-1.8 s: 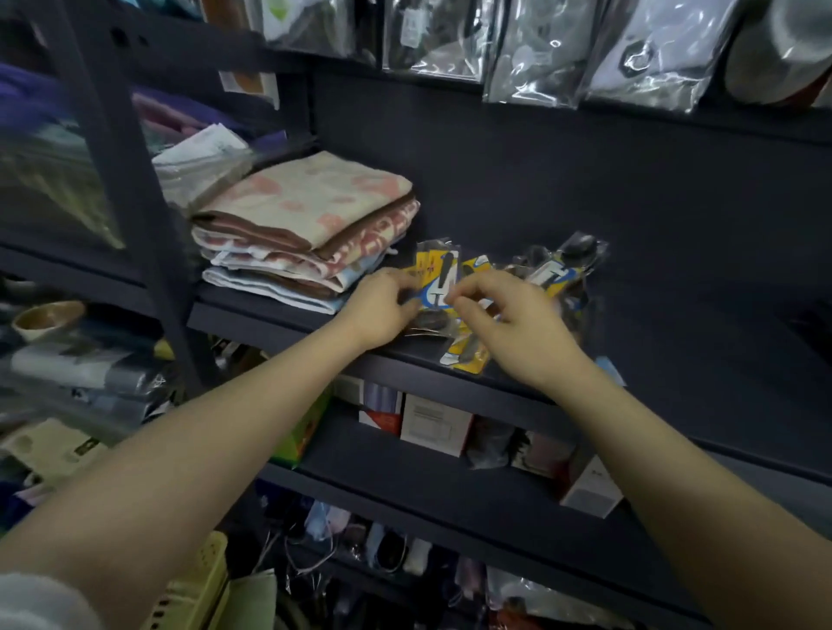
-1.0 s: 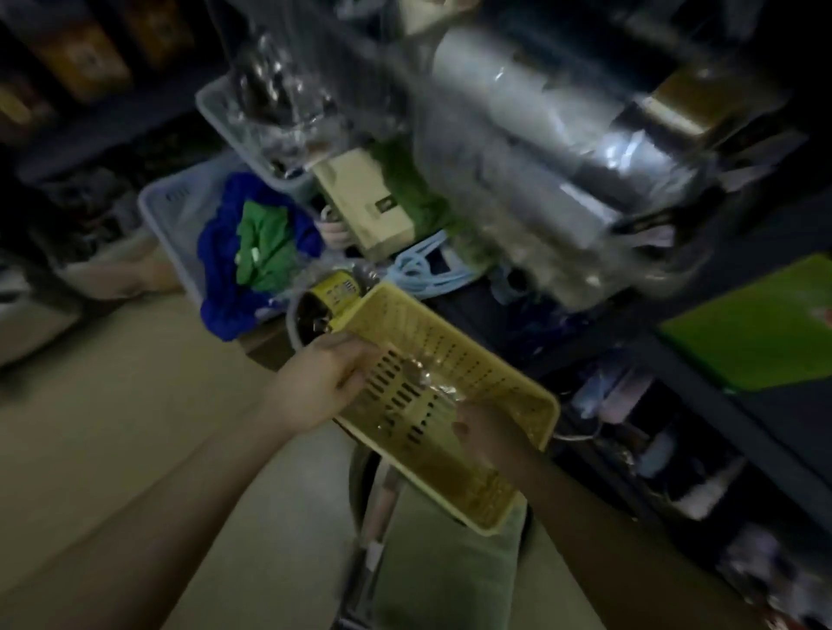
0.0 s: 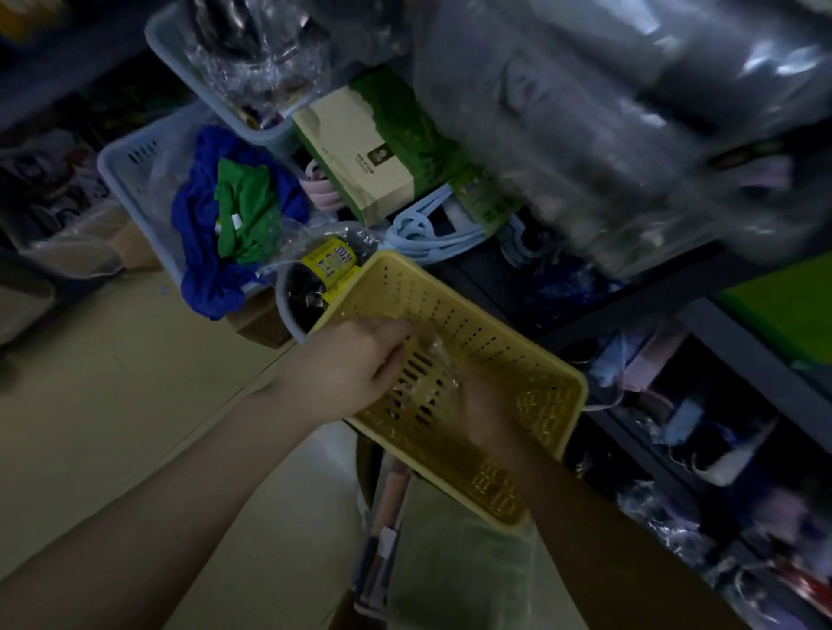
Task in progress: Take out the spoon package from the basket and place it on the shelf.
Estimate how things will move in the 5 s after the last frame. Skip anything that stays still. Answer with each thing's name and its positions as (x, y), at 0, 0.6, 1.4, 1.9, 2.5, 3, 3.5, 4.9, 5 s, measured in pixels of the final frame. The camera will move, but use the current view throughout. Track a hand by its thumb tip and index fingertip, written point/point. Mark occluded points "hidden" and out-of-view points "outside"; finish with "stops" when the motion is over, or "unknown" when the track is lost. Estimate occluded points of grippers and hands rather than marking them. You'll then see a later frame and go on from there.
long spoon in clear sleeve with blue tag: (446, 364) hidden outside hidden outside stops

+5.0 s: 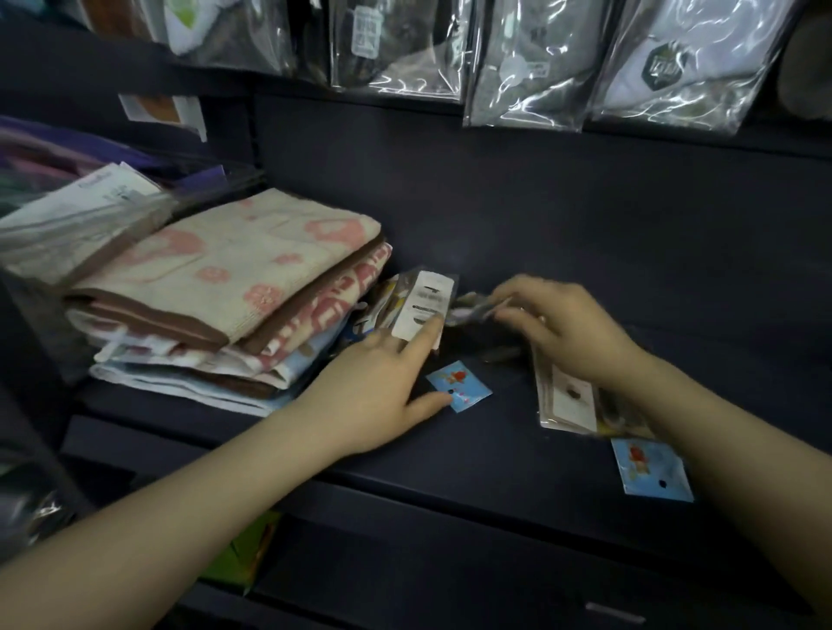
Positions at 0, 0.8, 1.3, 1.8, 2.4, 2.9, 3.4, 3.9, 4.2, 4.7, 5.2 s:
spoon in clear sleeve with blue tag: (449, 377) (449, 377) (471, 383) (495, 390) (507, 326) (607, 401) (697, 389) hidden hidden hidden hidden
large spoon pack with yellow card: (424, 307) (409, 323) stops
large spoon pack with yellow card: (572, 390) (572, 390) (572, 390) (572, 390) (569, 378) (620, 378) (620, 378) (620, 378) (620, 378) (620, 378) (566, 425)
left hand: (455, 389)/(447, 301) (466, 401)/(472, 353) (520, 393)/(494, 328) (513, 352)/(531, 350) (485, 316)/(509, 322) (615, 402)/(617, 369) (694, 405)/(674, 368) (605, 408)/(605, 388) (638, 370)/(640, 356) (610, 375)/(617, 341) (443, 370)/(401, 325)
right hand: (493, 309)/(482, 307) (522, 377)/(492, 353) (535, 355)/(517, 355) (631, 368)/(628, 360) (531, 344)/(523, 308) (640, 400)/(643, 398) (701, 363)/(746, 389) (665, 405)/(706, 424) (664, 379)/(641, 363) (677, 372)/(664, 345) (473, 393)/(531, 344)

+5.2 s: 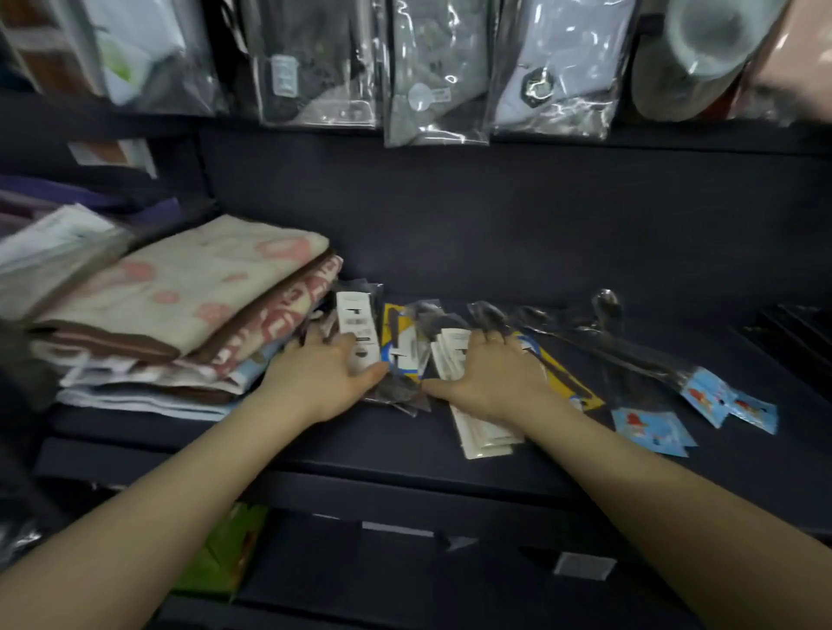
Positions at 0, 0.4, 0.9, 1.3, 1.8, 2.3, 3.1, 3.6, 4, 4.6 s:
small spoon pack with yellow card: hidden hidden (393, 344) (404, 308) (348, 299) (339, 305) (351, 327) (356, 326) (359, 320) (363, 300)
small spoon pack with yellow card: hidden hidden (384, 352) (384, 352) (384, 352) (382, 358) (390, 325) (385, 327) (390, 325) (396, 321)
large spoon pack with yellow card: (358, 327) (393, 347) (461, 335) (452, 335) (452, 335) (452, 335) (452, 335) (452, 335) (452, 335) (514, 337)
large spoon pack with yellow card: (484, 396) (512, 370) hidden hidden hidden hidden hidden hidden hidden hidden
left hand: (390, 365)/(354, 329) (417, 399)/(406, 346) (382, 383)/(373, 367) (353, 285)/(362, 288) (344, 321)/(349, 308) (331, 311)/(325, 287) (327, 351)/(367, 321) (389, 359)/(378, 327) (388, 348)/(381, 321) (396, 328)/(376, 297)
right hand: (419, 383)/(473, 334) (489, 348)/(513, 335) (457, 345)/(439, 313) (377, 277)/(357, 259) (356, 253)/(354, 260) (377, 393)/(377, 371) (404, 288)/(401, 284) (410, 307)/(417, 299) (435, 315)/(434, 294) (460, 328)/(473, 291)

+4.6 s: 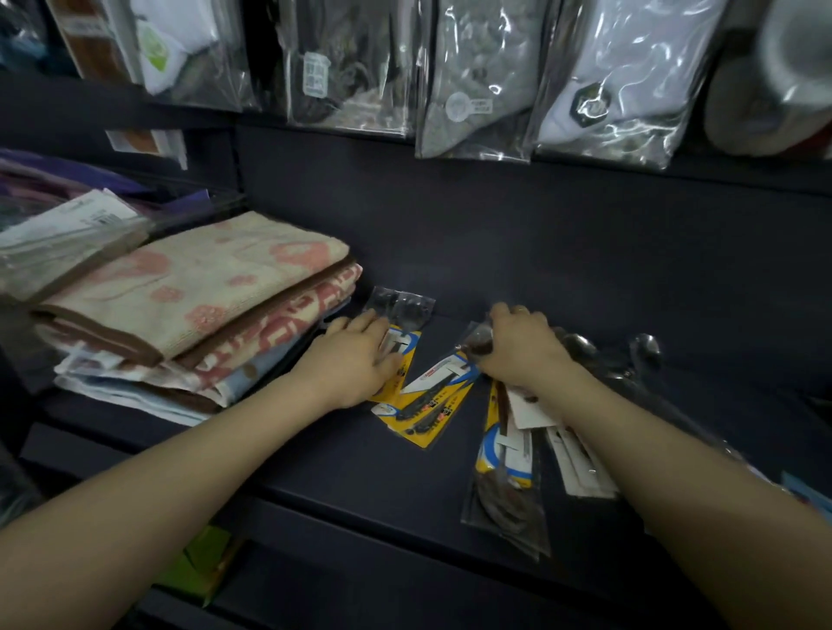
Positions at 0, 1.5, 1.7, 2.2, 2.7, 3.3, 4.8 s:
large spoon pack with yellow card: (523, 390) (333, 377) (341, 367) (313, 373) stops
small spoon pack with yellow card: (435, 381) (435, 381) (435, 381) (456, 392) (532, 367) (438, 349) (422, 347)
left hand: (404, 350)/(388, 313) (350, 400)/(356, 361) (394, 386)/(399, 341) (442, 408)/(442, 375) (513, 419)/(511, 365) (424, 386)/(415, 364) (368, 394)/(360, 348)
right hand: (474, 357)/(493, 318) (423, 354)/(413, 346) (435, 385)/(421, 358) (481, 351)/(493, 331) (569, 296)/(563, 291) (452, 311)/(458, 311) (376, 409)/(391, 361)

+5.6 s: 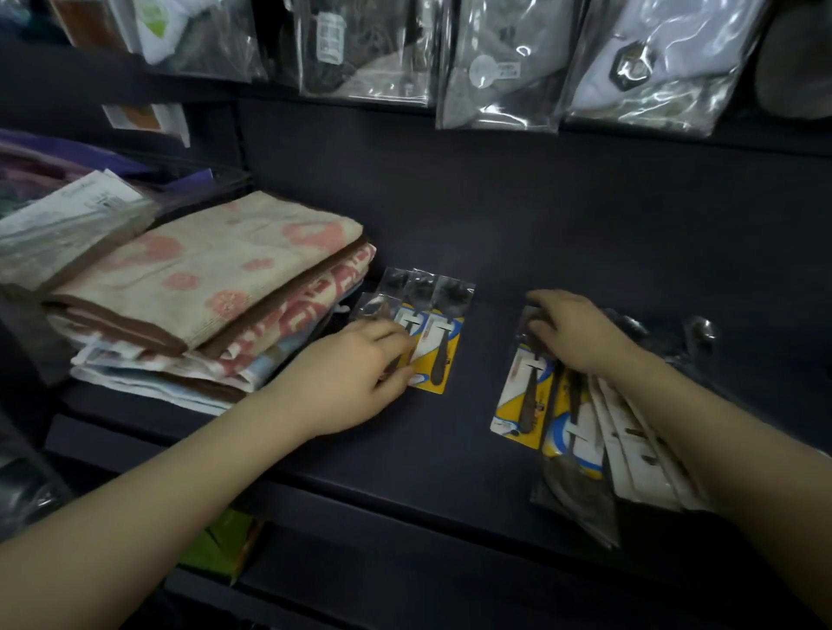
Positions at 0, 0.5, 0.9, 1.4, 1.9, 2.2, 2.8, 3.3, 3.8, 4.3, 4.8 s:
large spoon pack with yellow card: (528, 383) (499, 338) (375, 376) (376, 379) (373, 368) (377, 361) stops
small spoon pack with yellow card: hidden hidden hidden hidden hidden hidden (775, 423) (687, 355) (507, 346) (469, 326) (485, 342)
large spoon pack with yellow card: (650, 442) (650, 442) (650, 442) (650, 442) (650, 442) (650, 442) (650, 442) (650, 442) (655, 436) (661, 431) (666, 426)
left hand: (415, 367)/(410, 348) (492, 359)/(477, 303) (381, 407)/(372, 365) (365, 456)/(368, 381) (390, 436)/(387, 377) (505, 415)/(502, 396) (650, 487)/(620, 412) (593, 362)/(602, 359) (477, 389)/(474, 337) (467, 396)/(466, 365) (499, 414)/(471, 368)
right hand: (528, 322)/(527, 292) (521, 251)/(527, 250) (401, 305)/(409, 304) (408, 311)/(407, 299) (504, 346)/(490, 335) (599, 395)/(629, 368) (708, 357)/(712, 373) (607, 291)/(598, 271) (497, 287)/(497, 285) (482, 299)/(487, 299) (599, 332)/(612, 357)

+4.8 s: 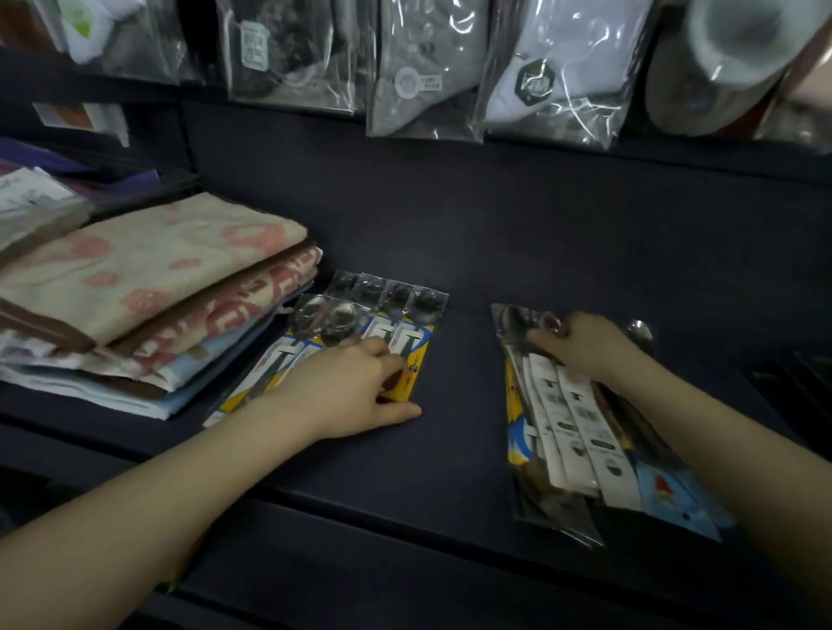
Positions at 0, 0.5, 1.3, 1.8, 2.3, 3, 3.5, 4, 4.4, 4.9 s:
large spoon pack with yellow card: (591, 422) (618, 419) (400, 385) (372, 402) (328, 390) (300, 388) (321, 385) stops
large spoon pack with yellow card: (559, 416) (559, 416) (559, 416) hidden hidden (559, 421) (590, 403) (562, 357) (428, 399) (365, 400)
left hand: (425, 411)/(408, 367) (515, 400)/(504, 384) (410, 367)/(398, 375) (293, 456)/(338, 389) (291, 466)/(344, 374) (347, 435)/(361, 361) (446, 394)/(447, 384) (535, 385)/(534, 361) (435, 411)/(436, 368) (328, 483)/(367, 411)
right hand: (531, 333)/(543, 357) (554, 343)/(575, 321) (477, 249)/(445, 283) (397, 322)/(390, 315) (388, 317)/(378, 316) (485, 334)/(493, 335) (574, 352)/(578, 365) (577, 329)/(578, 345) (451, 315)/(473, 276) (412, 335)/(405, 329)

